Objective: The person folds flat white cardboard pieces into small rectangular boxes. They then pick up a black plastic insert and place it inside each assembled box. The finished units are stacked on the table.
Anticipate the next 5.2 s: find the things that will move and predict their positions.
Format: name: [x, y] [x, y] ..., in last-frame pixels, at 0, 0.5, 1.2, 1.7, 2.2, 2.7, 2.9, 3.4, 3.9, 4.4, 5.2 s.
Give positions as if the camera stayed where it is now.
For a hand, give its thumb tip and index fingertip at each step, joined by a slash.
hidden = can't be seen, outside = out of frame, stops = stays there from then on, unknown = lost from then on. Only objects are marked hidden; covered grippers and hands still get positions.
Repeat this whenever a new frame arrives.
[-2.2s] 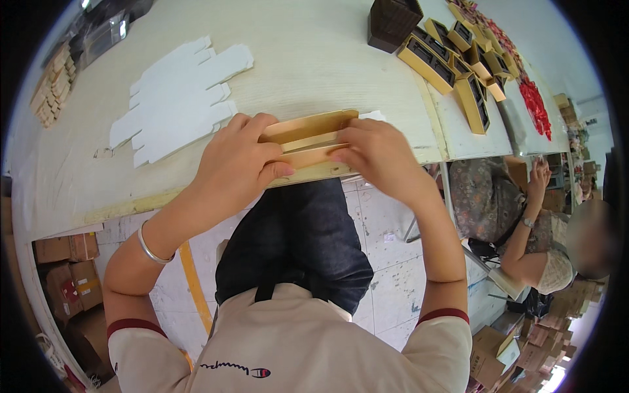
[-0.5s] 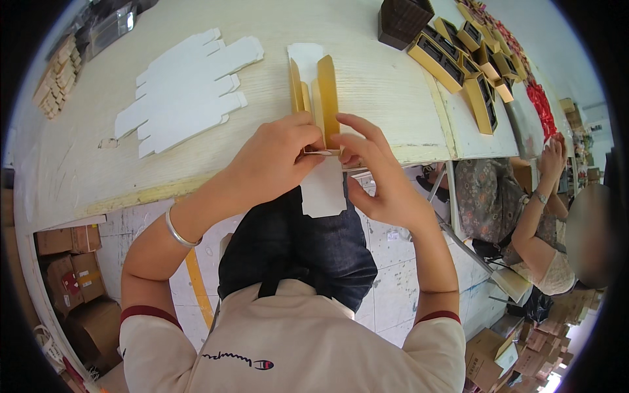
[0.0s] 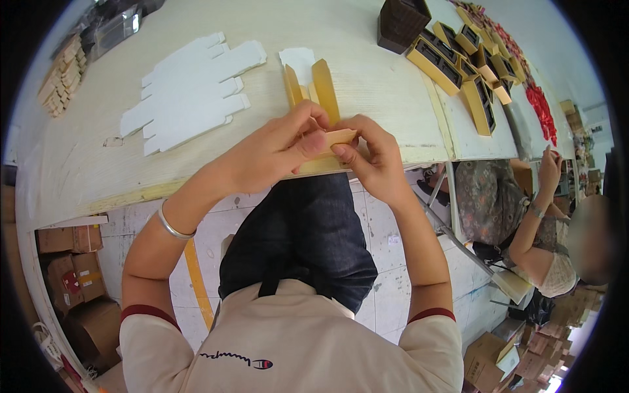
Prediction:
gold and white cardboard box: [313, 113] [315, 112] [320, 127] [301, 131] [296, 127] [296, 125] [294, 124] [299, 120] [296, 133] [294, 125] [306, 144]
black plastic insert: hidden hidden hidden hidden hidden hidden hidden hidden [406, 4] outside [317, 130]
left hand: [328, 144]/[320, 132] [323, 153]/[314, 142] [276, 160]/[277, 147] [276, 178]/[278, 163] [301, 172]/[298, 165] [298, 172]/[303, 144] [292, 154]/[290, 129] [293, 173]/[289, 162] [273, 163]/[272, 141] [272, 155]/[274, 105] [280, 144]/[303, 99]
right hand: [333, 150]/[336, 135] [329, 156]/[326, 142] [353, 136]/[358, 129] [351, 161]/[336, 132] [318, 173]/[315, 160] [318, 170]/[314, 152] [314, 159]/[314, 137] [308, 171]/[303, 158] [409, 16]/[411, 11] outside [353, 143]/[358, 124]

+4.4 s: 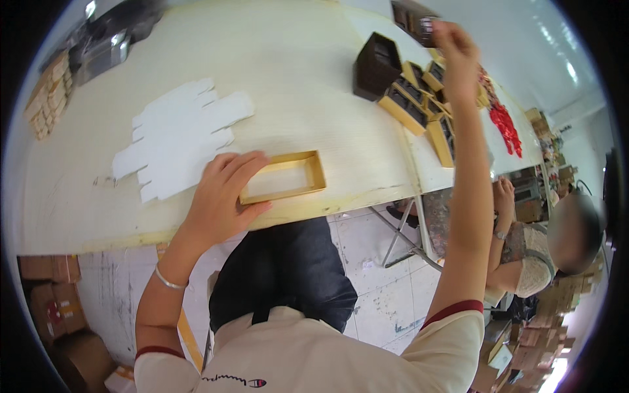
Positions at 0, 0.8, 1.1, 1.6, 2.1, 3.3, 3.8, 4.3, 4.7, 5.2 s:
gold and white cardboard box: [281, 177] [291, 192] [288, 192] [288, 185] [283, 182] [285, 186] [276, 168] [370, 182] [307, 191] [316, 175]
black plastic insert: [417, 22] [302, 181] [297, 179] [299, 175] [292, 173] [292, 178] [278, 163] [373, 178] [306, 215] [316, 197]
left hand: [261, 203]/[264, 159] [267, 192]/[288, 151] [296, 216]/[307, 157] [295, 212]/[311, 157] [286, 210]/[314, 166] [294, 180]/[286, 136] [204, 193]/[198, 166] [192, 198]/[174, 170] [286, 207]/[271, 135] [302, 199]/[275, 157]
right hand: [431, 23]/[426, 28] [334, 192]/[337, 175] [331, 200]/[316, 183] [323, 210]/[312, 187] [320, 206]/[302, 189] [288, 213]/[309, 165] [269, 197]/[291, 160] [363, 217]/[415, 176] [334, 242]/[361, 187] [354, 184]/[352, 152]

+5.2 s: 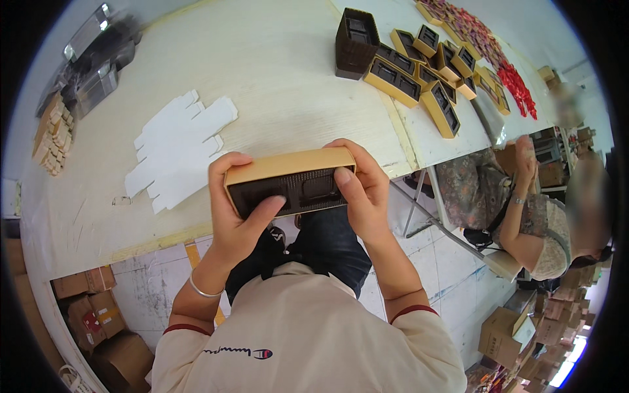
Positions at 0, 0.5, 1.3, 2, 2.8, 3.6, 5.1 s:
gold and white cardboard box: [290, 171] [312, 162] [424, 67] stops
black plastic insert: [291, 193] [311, 160] [429, 62] stops
gold and white cardboard box: hidden [171, 156] [165, 143] [252, 177] [258, 187] [255, 191] [246, 183]
stack of flat white cardboard blanks: [180, 149] [180, 149] [167, 148] [170, 158] stops
left hand: [278, 196]/[249, 162] [271, 181]/[237, 140] [167, 177]/[170, 168] [266, 188]/[260, 180] [268, 206]/[251, 181] [234, 163]/[251, 147] [248, 199]/[234, 197]
right hand: [329, 174]/[327, 141] [316, 153]/[327, 142] [350, 134]/[365, 100] [293, 205]/[281, 189] [314, 201]/[322, 197] [301, 219]/[289, 205] [308, 172]/[301, 154]

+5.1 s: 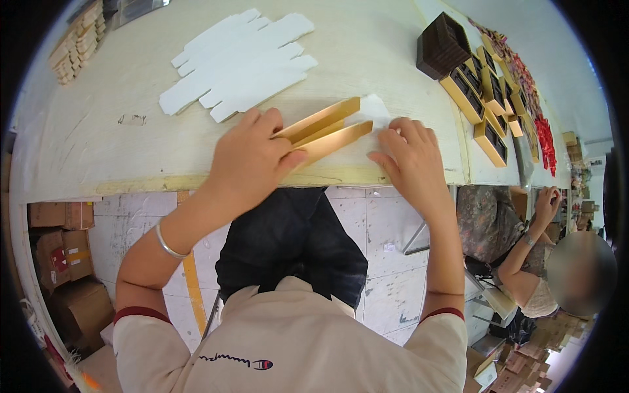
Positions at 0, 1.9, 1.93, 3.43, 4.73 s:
gold and white cardboard box: [314, 136] [332, 123] [333, 123] [320, 138] [326, 143]
left hand: [299, 158]/[282, 152] [330, 173]/[325, 165] [331, 174]/[324, 168] [323, 186]/[323, 182] [309, 189]/[293, 171]
right hand: [377, 150]/[376, 127] [339, 177]/[337, 158] [338, 178]/[336, 159] [349, 204]/[339, 180] [463, 59]/[470, 47]

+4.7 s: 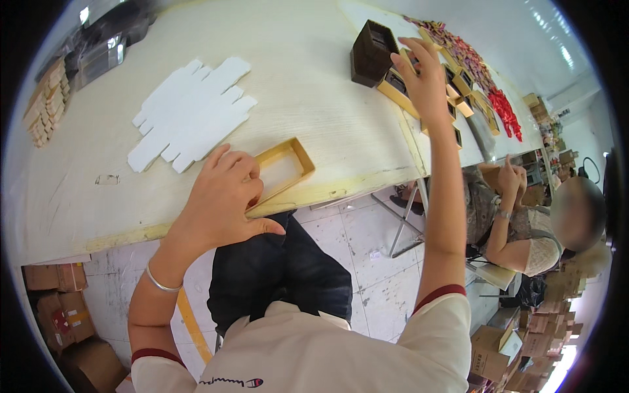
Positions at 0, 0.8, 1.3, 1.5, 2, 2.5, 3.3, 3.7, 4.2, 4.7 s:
gold and white cardboard box: [273, 174] [267, 175] [274, 186] [269, 179] [266, 170] [271, 171] [283, 186] [290, 185] [440, 80] [425, 83]
black plastic insert: [379, 39] [323, 154] [280, 170] [277, 166] [273, 162] [275, 164] [283, 180] [290, 179] [444, 73] [430, 79]
gold and white cardboard box: hidden hidden hidden hidden hidden hidden [189, 117] [189, 117] [184, 116] [182, 133]
stack of flat white cardboard blanks: [190, 114] [190, 114] [190, 114] [190, 114] [190, 114] [190, 114] [190, 114] [190, 114] [189, 116] [185, 133]
left hand: [268, 218]/[249, 205] [253, 204]/[247, 147] [254, 199]/[259, 142] [266, 205]/[269, 137] [288, 203]/[291, 146] [266, 202]/[278, 140] [285, 209]/[285, 151] [299, 209]/[295, 154] [209, 171]/[195, 159] [186, 181]/[175, 175]
right hand: [388, 60]/[393, 46] [385, 131]/[372, 138] [323, 168]/[324, 156] [316, 186]/[300, 156] [310, 202]/[298, 165] [283, 211]/[279, 172] [315, 199]/[305, 176] [312, 204]/[305, 183] [449, 82]/[462, 69] [310, 149]/[306, 128]

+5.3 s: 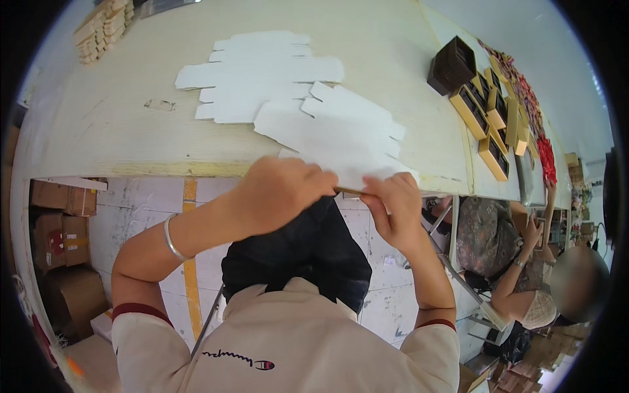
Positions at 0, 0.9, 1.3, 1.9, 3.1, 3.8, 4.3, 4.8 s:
gold and white cardboard box: [344, 138] [380, 142] [357, 153] [334, 151] [345, 158] [349, 144] [349, 135] [344, 136]
left hand: [317, 184]/[320, 179] [344, 211]/[344, 173] [327, 142]/[345, 95] [322, 129]/[350, 116] [299, 207]/[331, 164] [336, 184]/[329, 173] [346, 168]/[338, 159] [333, 184]/[327, 174]
right hand: [363, 194]/[367, 173] [413, 177]/[413, 181] [336, 223]/[341, 188] [337, 185]/[336, 170] [348, 214]/[353, 183] [347, 195]/[349, 175] [345, 180]/[348, 171] [338, 187]/[337, 170]

